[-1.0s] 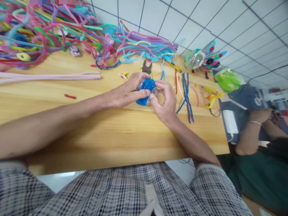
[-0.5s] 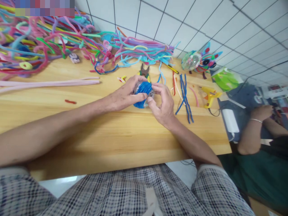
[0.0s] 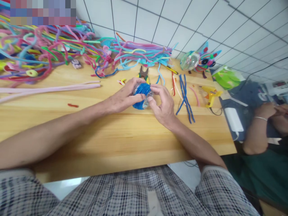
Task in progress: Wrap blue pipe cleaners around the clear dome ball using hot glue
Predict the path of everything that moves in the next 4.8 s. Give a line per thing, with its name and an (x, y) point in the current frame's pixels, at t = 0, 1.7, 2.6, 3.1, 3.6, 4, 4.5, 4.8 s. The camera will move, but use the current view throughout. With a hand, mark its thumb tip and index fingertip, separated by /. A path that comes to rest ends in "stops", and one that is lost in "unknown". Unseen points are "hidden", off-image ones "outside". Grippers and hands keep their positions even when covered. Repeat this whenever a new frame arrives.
yellow hot glue gun: (212, 94) (212, 94) (174, 97) (171, 98) (169, 98) stops
left hand: (144, 98)/(145, 85) (143, 94)/(143, 91) (143, 100)/(144, 88) (141, 102)/(147, 88) stops
right hand: (149, 98)/(147, 91) (201, 97)/(207, 99) (167, 107)/(165, 105) unknown

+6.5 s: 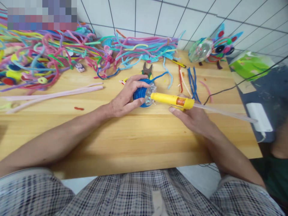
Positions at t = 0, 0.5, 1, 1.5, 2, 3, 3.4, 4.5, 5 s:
yellow hot glue gun: (174, 101) (175, 100) (176, 101) (241, 84) (236, 84) (222, 85) stops
left hand: (144, 104)/(151, 87) (145, 103)/(150, 87) (145, 102)/(150, 87) (144, 101)/(150, 87) (145, 103)/(150, 88) (146, 102)/(151, 88) (146, 103)/(151, 84) (146, 102)/(151, 86) (144, 98)/(151, 85)
right hand: (168, 107)/(170, 109) (169, 107)/(170, 110) (171, 108)/(174, 109) (227, 89)/(227, 90) unknown

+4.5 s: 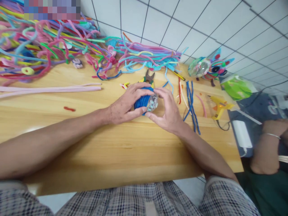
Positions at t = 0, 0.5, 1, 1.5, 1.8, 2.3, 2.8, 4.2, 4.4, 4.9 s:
left hand: (147, 111)/(154, 95) (145, 107)/(154, 95) (145, 106)/(153, 96) (146, 108)/(152, 97) (145, 108)/(153, 98) (146, 104)/(150, 100) stops

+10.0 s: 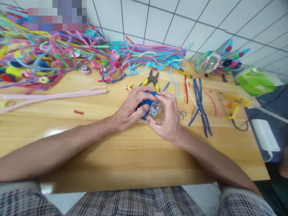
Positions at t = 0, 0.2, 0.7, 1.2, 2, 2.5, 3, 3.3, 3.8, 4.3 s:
left hand: (149, 107)/(156, 101) (149, 106)/(156, 101) (148, 106)/(155, 101) (149, 106)/(155, 101) (153, 97)/(156, 91) (153, 100)/(156, 88) (154, 104)/(155, 90) (154, 105)/(154, 89) (153, 107)/(154, 90) (152, 105)/(151, 88)
right hand: (148, 115)/(154, 97) (148, 116)/(153, 97) (148, 115)/(154, 97) (148, 115)/(154, 97) (146, 116)/(152, 97) (149, 115)/(152, 95) (154, 117)/(150, 98) (153, 116)/(154, 95) (153, 116)/(155, 94) (154, 113)/(154, 95)

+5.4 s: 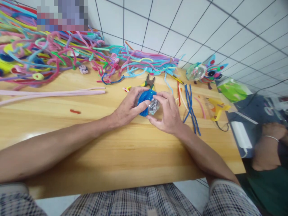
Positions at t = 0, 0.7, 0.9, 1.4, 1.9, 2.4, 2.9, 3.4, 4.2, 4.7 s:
left hand: (149, 103)/(149, 90) (150, 105)/(150, 91) (149, 108)/(151, 91) (148, 106)/(151, 90) (148, 106)/(150, 94) (148, 106)/(153, 98) (147, 104)/(152, 97) (146, 104)/(151, 96) stops
right hand: (149, 115)/(152, 97) (148, 114)/(152, 97) (147, 114)/(152, 97) (153, 110)/(150, 96) (153, 109)/(152, 95) (153, 109)/(152, 96) (156, 105)/(154, 94) (156, 105)/(153, 94) (153, 108)/(152, 94) (150, 111)/(152, 94)

